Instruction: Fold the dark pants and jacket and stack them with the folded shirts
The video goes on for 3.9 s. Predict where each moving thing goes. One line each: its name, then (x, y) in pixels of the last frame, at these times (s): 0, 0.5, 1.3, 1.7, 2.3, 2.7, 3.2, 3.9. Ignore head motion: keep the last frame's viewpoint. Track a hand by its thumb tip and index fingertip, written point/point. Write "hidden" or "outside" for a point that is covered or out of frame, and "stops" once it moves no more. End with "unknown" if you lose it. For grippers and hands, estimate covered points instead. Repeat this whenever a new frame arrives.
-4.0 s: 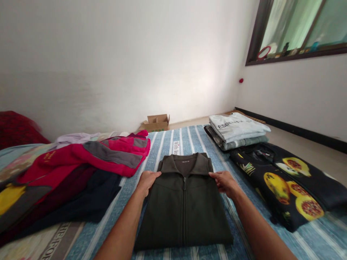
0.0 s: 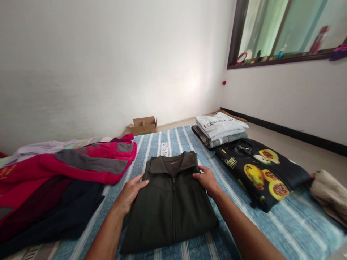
dark olive zip jacket: (173, 200) (177, 201) (259, 170) (265, 166) (275, 170) (285, 146) (228, 109) (220, 123)
left hand: (151, 181)/(149, 174) (156, 177)/(152, 168) (228, 153)/(220, 145) (238, 157)/(233, 153) (244, 156)/(237, 151) (246, 131)/(239, 125) (207, 102)/(205, 98) (203, 120)/(202, 120)
right hand: (194, 176)/(191, 171) (195, 175)/(191, 168) (261, 141)/(252, 136) (273, 144)/(267, 141) (279, 142)/(272, 138) (284, 111)/(275, 108) (236, 93)/(235, 93) (230, 114)/(232, 114)

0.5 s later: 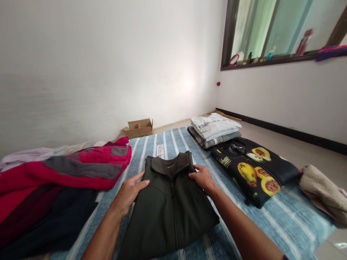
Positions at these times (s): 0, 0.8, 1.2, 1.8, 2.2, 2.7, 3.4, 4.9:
dark olive zip jacket: (172, 204) (250, 169) (257, 165) (266, 167) (273, 144) (221, 111) (214, 124) (216, 121)
left hand: (151, 181)/(146, 172) (221, 153)/(213, 145) (231, 157)/(227, 153) (237, 156)/(230, 151) (236, 131)/(230, 125) (200, 104)/(198, 100) (197, 121)/(196, 121) (205, 140)/(206, 140)
right hand: (190, 177)/(186, 170) (252, 141)/(244, 136) (264, 143)/(259, 140) (269, 140)/(263, 136) (272, 111)/(264, 108) (228, 95)/(227, 95) (223, 115)/(225, 115) (209, 133)/(208, 129)

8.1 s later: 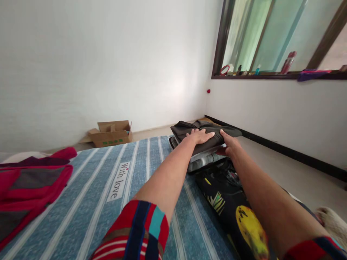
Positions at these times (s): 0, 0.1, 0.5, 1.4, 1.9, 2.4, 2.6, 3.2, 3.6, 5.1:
left hand: (215, 134)/(205, 131) (215, 135)/(204, 131) (214, 136)/(206, 134) (214, 138)/(208, 135) outside outside outside outside outside unknown
right hand: (219, 131)/(225, 138) (218, 132)/(224, 139) (227, 134)/(230, 137) (241, 152)/(242, 152) (277, 193)/(285, 199) (278, 183)/(290, 194) (274, 186)/(289, 197) (242, 195)/(245, 181) (243, 193)/(246, 180) (245, 194)/(248, 179)

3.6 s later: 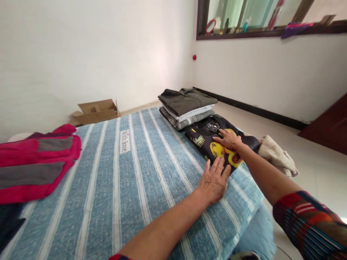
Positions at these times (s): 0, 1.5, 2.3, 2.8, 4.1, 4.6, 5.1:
left hand: (227, 182)/(230, 166) (240, 250)/(237, 242) (247, 255)/(240, 247) (214, 236)/(211, 232) (173, 198)/(167, 182) (177, 205)/(169, 186) (175, 204)/(169, 186)

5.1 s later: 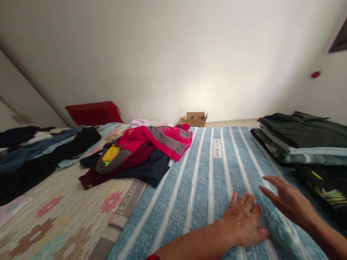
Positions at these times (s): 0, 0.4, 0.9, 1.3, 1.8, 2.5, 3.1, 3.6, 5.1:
pink and gray fleece jacket: (146, 144) (146, 144) (146, 144) (146, 144) (146, 144) (146, 144) (146, 144) (146, 144) (163, 141)
left hand: (274, 234)/(263, 207) (273, 238)/(261, 209) (275, 240)/(260, 209) (272, 238)/(261, 209) (273, 237)/(260, 208) (273, 236)/(259, 210) (268, 231)/(262, 204) (265, 228)/(262, 209) (179, 137)/(178, 133)
right hand: (262, 185)/(260, 177) (233, 180)/(231, 176) (234, 179)/(232, 178) (234, 180)/(232, 178) (234, 180)/(232, 178) (234, 180)/(232, 178) (233, 176)/(231, 173) (233, 177)/(231, 175) (233, 180)/(230, 178)

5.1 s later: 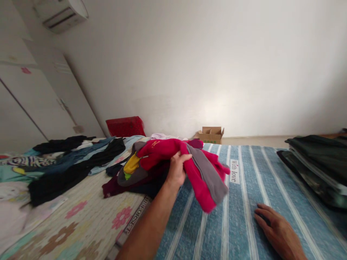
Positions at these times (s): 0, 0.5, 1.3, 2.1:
pink and gray fleece jacket: (176, 160) (200, 201) (203, 201) (212, 199)
left hand: (192, 156)/(191, 152) (203, 227)/(206, 230) (176, 173)/(172, 177) (184, 165)/(181, 161)

